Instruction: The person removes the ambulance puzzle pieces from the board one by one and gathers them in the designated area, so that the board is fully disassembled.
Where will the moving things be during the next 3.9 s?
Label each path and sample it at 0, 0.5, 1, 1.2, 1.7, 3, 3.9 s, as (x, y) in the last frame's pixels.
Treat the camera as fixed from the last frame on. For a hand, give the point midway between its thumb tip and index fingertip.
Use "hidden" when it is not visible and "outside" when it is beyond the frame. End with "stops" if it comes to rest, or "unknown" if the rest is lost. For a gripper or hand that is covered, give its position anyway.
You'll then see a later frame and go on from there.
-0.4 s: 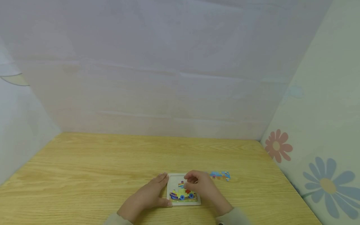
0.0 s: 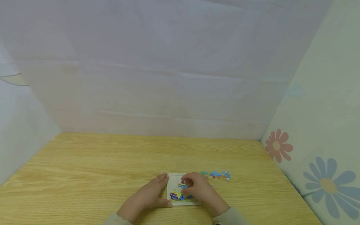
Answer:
puzzle piece with red siren: (182, 186) (182, 186) (182, 186) (182, 186) (182, 185) (185, 184) (193, 176)
right hand: (176, 186) (176, 188) (176, 189) (176, 189) (176, 189) (178, 184) (188, 172)

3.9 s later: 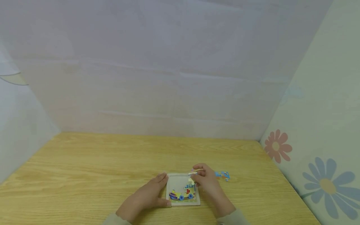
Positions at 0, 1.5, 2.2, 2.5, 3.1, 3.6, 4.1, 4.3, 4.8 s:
puzzle piece with red siren: (193, 176) (217, 180) (218, 185) stops
right hand: (188, 172) (211, 178) (213, 183) (212, 184) (213, 179) (209, 174) (197, 178) (192, 181) (187, 186)

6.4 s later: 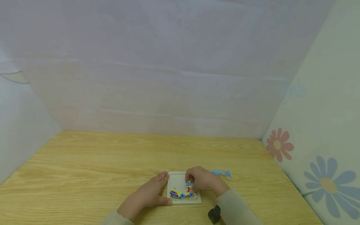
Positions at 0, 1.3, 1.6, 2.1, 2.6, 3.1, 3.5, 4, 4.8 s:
puzzle piece with red cross: (190, 186) (192, 185) (192, 183) (194, 174) (199, 171) (207, 171) (216, 174) (225, 175) (230, 182)
right hand: (184, 188) (184, 186) (184, 182) (187, 173) (194, 168) (202, 169) (211, 171) (221, 172) (225, 179)

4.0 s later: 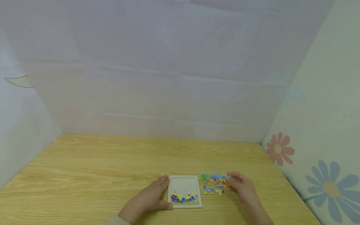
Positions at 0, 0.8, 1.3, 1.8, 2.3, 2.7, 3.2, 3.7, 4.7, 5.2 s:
puzzle piece with red cross: (226, 179) (230, 186) stops
right hand: (221, 176) (226, 183) (225, 185) (225, 185) (225, 185) (226, 179) (214, 176) (196, 180) (173, 197) (171, 199)

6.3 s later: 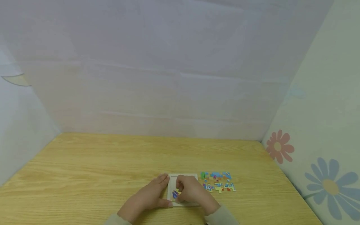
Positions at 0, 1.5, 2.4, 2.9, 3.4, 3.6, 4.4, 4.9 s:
puzzle piece with purple bumper: (176, 195) (196, 189) (210, 198) (210, 199) (210, 199) (210, 199) (210, 199) hidden
right hand: (172, 196) (191, 184) (205, 193) (206, 194) (205, 192) (204, 190) (189, 186) (178, 196)

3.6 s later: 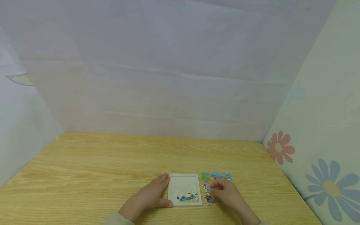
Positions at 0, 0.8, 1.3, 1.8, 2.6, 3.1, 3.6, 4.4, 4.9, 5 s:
puzzle piece with blue wheel: (183, 198) (183, 198) (183, 198) (183, 198) (183, 198) (183, 197) (183, 197) (185, 190) (191, 181) (192, 180)
right hand: (205, 190) (189, 186) (178, 196) (177, 198) (178, 200) (178, 199) (179, 199) (178, 186) (184, 175) (185, 174)

